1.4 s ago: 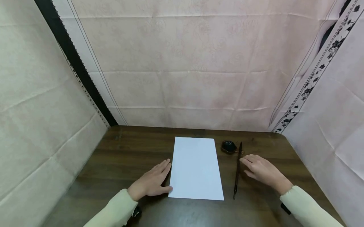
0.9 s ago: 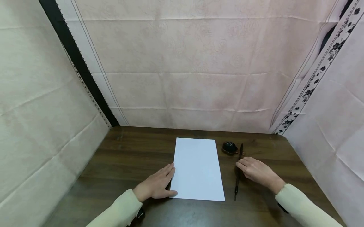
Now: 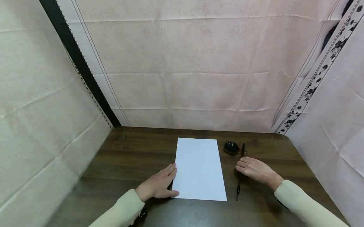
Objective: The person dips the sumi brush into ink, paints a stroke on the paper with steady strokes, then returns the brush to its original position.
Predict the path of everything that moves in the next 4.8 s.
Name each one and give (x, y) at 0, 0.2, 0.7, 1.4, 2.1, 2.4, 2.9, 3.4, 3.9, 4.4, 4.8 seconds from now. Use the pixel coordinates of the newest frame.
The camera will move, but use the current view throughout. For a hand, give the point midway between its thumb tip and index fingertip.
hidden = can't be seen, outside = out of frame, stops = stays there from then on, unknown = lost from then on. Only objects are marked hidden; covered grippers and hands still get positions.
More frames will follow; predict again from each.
dark wooden sumi brush: (241, 170) (240, 170) (240, 166) (240, 151) (243, 132) (246, 123) (251, 122) (254, 129) (255, 135) (255, 135) (254, 131)
right hand: (239, 167) (239, 168) (239, 165) (238, 151) (239, 134) (241, 126) (246, 123) (248, 129) (251, 135) (250, 135) (250, 131)

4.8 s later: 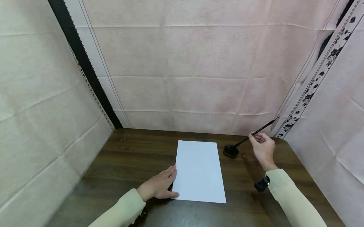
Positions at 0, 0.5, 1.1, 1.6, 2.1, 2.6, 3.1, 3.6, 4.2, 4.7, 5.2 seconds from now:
dark wooden sumi brush: (254, 134) (251, 136) (247, 133) (245, 135) (245, 135) (251, 134) stops
right hand: (250, 134) (247, 136) (241, 135) (240, 137) (240, 137) (247, 134) stops

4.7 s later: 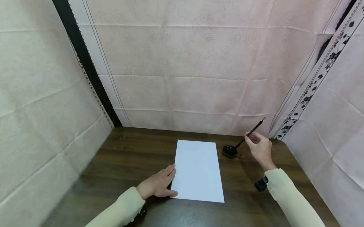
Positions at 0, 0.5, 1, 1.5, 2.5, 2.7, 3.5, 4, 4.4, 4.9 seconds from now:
dark wooden sumi brush: (248, 135) (250, 133) (250, 133) (247, 127) (217, 128) (211, 130) (197, 138) (196, 144) stops
right hand: (244, 135) (245, 135) (245, 133) (242, 127) (212, 129) (206, 131) (192, 140) (191, 146) (191, 148) (192, 149)

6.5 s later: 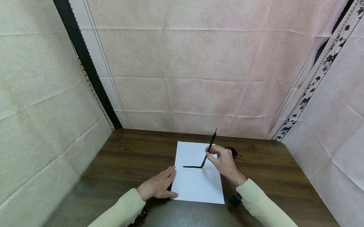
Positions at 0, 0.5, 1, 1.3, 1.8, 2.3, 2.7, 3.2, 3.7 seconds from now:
dark wooden sumi brush: (209, 149) (216, 149) (218, 147) (224, 144) (242, 137) (249, 135) (247, 138) (237, 159) (237, 167)
right hand: (205, 152) (211, 153) (214, 150) (220, 146) (238, 140) (246, 138) (244, 143) (236, 158) (236, 168)

